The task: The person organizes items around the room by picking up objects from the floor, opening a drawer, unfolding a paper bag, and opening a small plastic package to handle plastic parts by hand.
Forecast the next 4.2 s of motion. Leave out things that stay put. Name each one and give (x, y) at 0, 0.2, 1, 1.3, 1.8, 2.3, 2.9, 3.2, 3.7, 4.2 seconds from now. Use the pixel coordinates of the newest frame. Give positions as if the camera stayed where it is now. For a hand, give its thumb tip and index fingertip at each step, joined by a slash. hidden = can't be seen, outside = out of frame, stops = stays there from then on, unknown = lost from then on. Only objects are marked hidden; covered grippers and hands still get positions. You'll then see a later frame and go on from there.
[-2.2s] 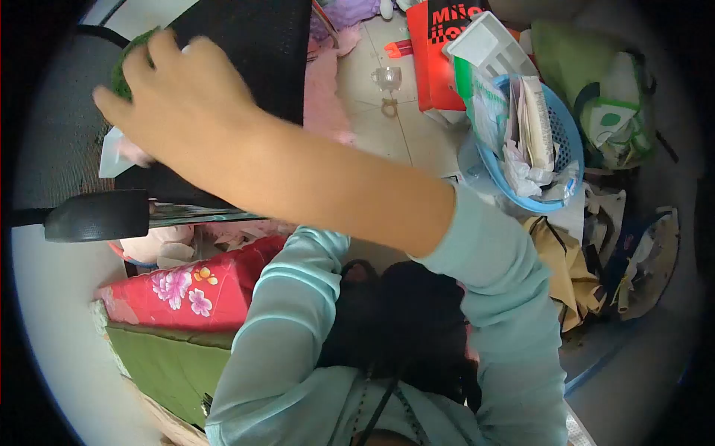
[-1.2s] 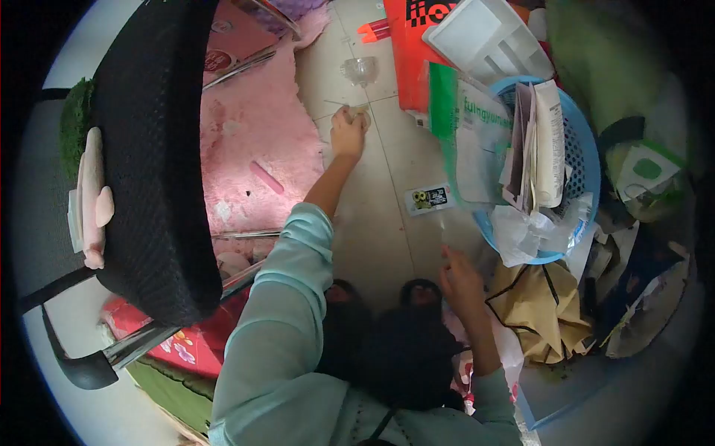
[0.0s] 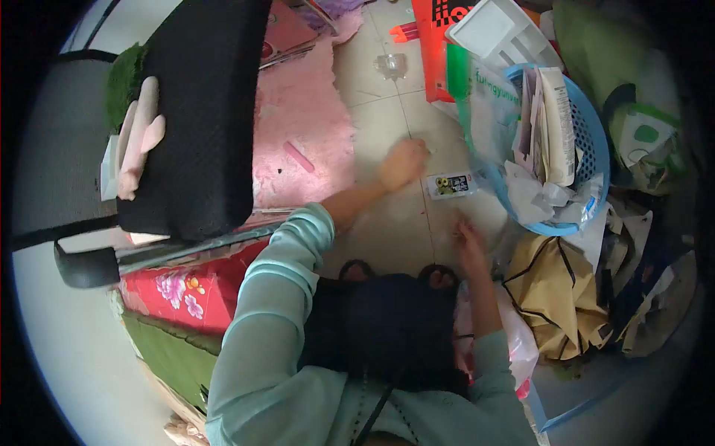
small tan wooden ring piece: (457, 219) (455, 226) (446, 231) (446, 232) (447, 233) (444, 237) stops
left hand: (422, 167)/(425, 155) (378, 117)/(377, 107) (379, 86)/(377, 82) (386, 114)/(387, 105) (385, 115)/(380, 111) (387, 50)/(389, 55) (379, 61)/(367, 48) (384, 88)/(371, 72) (402, 75)/(383, 55) (395, 86)/(377, 67)
right hand: (462, 223)/(459, 220) (458, 234)/(455, 231) (445, 239)/(444, 236) (447, 237)/(445, 236) (445, 241)/(444, 237) (443, 244)/(442, 238) (444, 240)/(443, 235) (443, 243)/(442, 241) stops

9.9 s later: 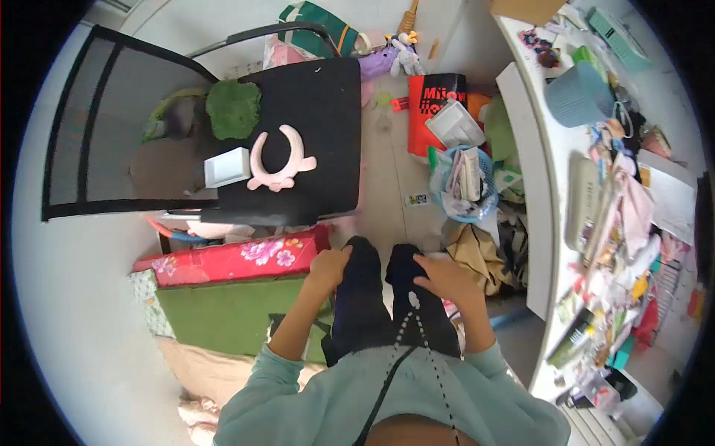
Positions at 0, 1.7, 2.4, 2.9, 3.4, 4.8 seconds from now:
crumpled clear plastic wrapper: hidden hidden (615, 43) (615, 43) (620, 43) (581, 7)

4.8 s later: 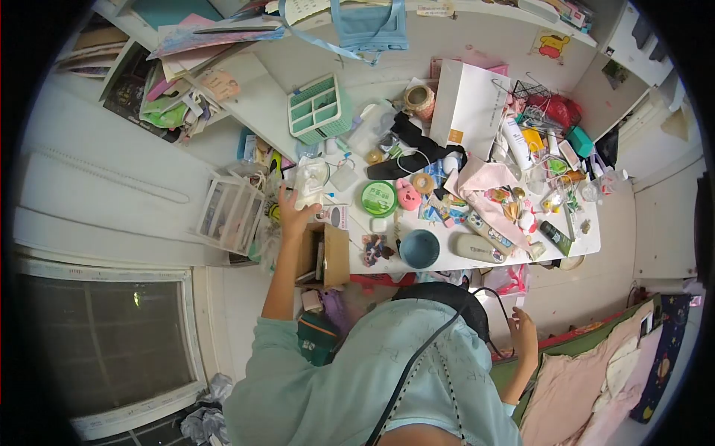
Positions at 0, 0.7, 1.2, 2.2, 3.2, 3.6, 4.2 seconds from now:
white paper gift bag: (469, 108) (469, 108) (469, 108) (467, 98) (432, 131) (438, 123) (465, 155)
left hand: (320, 206)/(286, 183) (364, 253)/(332, 223) (398, 261)/(377, 234) (516, 102)/(503, 82) (451, 90)/(433, 68) (423, 137)/(411, 120) (418, 213)/(410, 179)
right hand: (511, 320)/(515, 309) (513, 317)/(516, 305) (505, 332)/(508, 322) (573, 289)/(570, 284) (574, 280)/(573, 275) (568, 257)/(566, 246) (507, 255)/(499, 245)

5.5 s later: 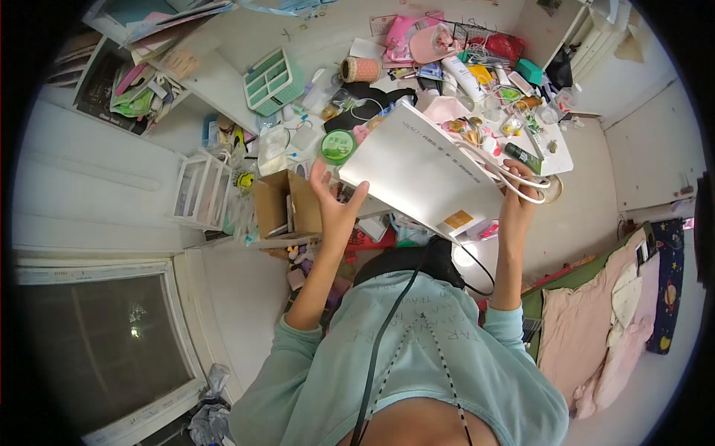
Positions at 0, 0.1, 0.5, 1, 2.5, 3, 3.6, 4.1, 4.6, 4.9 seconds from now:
white paper gift bag: (425, 169) (424, 165) (420, 148) (437, 161) (179, 173) stops
pale pink cloth: (447, 109) (447, 109) (447, 109) (447, 109) (447, 109) (447, 109) (447, 109) (447, 109) (433, 105) (434, 97)
long cartoon-printed packet: (456, 159) (456, 159) (456, 159) (456, 159) (456, 159) (456, 159) (437, 148) (408, 143) (406, 142) (361, 137)
left hand: (365, 186)/(319, 161) (371, 183)/(322, 162) (384, 180)/(361, 154) (383, 189)/(373, 150) (175, 182)/(192, 200) (266, 230)/(237, 245) (422, 184)/(423, 166) (419, 153)/(405, 141) (429, 143)/(417, 147) (366, 155)/(350, 146)
right hand: (514, 168)/(506, 163) (514, 166)/(505, 161) (517, 147)/(507, 141) (531, 152)/(521, 145) (525, 186)/(529, 172) (498, 203)/(501, 190) (441, 167)/(437, 159) (463, 131)/(462, 122) (429, 115)/(419, 102) (443, 107)/(435, 95)

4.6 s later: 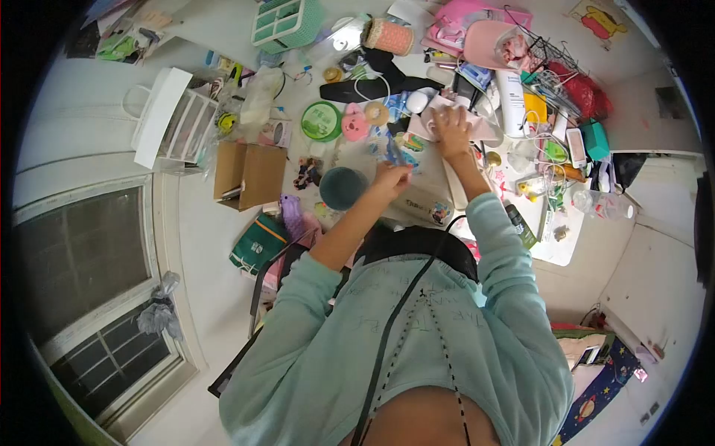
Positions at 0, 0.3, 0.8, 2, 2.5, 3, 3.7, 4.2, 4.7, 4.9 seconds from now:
pale pink cloth: (449, 123) (453, 117) (511, 132) (563, 200) (445, 201) (249, 182) (132, 130) (133, 139) stops
long cartoon-printed packet: (393, 152) (295, 171) hidden hidden hidden hidden hidden hidden hidden hidden
left hand: (414, 169)/(402, 163) (294, 196)/(283, 176) (224, 184)/(211, 169) (458, 170)/(456, 149) (451, 173)/(466, 174) (285, 175)/(274, 150) (139, 119)/(135, 112) (209, 153)/(204, 136) (338, 220)/(343, 202) (349, 217)/(353, 201)
right hand: (439, 130)/(434, 110) (458, 132)/(457, 114) (506, 139)/(518, 130) (588, 223)/(592, 217) (466, 231)/(455, 216) (388, 242)/(379, 220) (430, 273)/(444, 253) (474, 257)/(483, 248) (481, 208)/(488, 210) (490, 203)/(495, 203)

